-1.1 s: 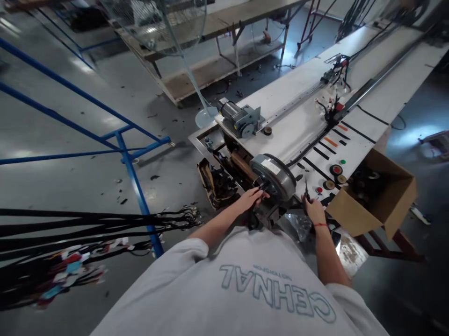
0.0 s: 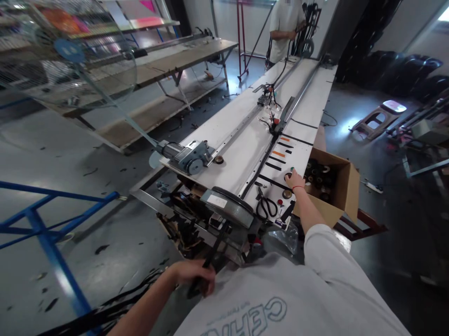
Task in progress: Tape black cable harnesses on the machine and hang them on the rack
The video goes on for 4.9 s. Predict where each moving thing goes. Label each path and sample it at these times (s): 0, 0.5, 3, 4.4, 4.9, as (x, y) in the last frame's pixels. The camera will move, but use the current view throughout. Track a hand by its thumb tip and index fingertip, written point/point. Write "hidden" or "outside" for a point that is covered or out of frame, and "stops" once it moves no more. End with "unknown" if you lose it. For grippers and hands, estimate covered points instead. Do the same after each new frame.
left hand: (215, 276)/(208, 284) (212, 254)/(210, 262) (196, 278)/(196, 283) (219, 287)/(215, 288) (243, 281)/(230, 278)
right hand: (287, 176)/(293, 170) (287, 177)/(293, 171) (280, 200)/(292, 206) unknown

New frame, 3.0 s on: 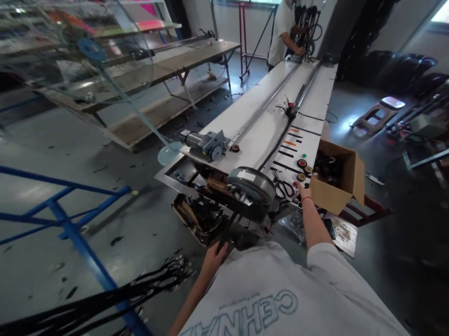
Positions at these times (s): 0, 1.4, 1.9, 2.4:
left hand: (228, 244)/(226, 251) (242, 260)/(237, 262) (260, 260)/(247, 258) (258, 264)/(249, 257)

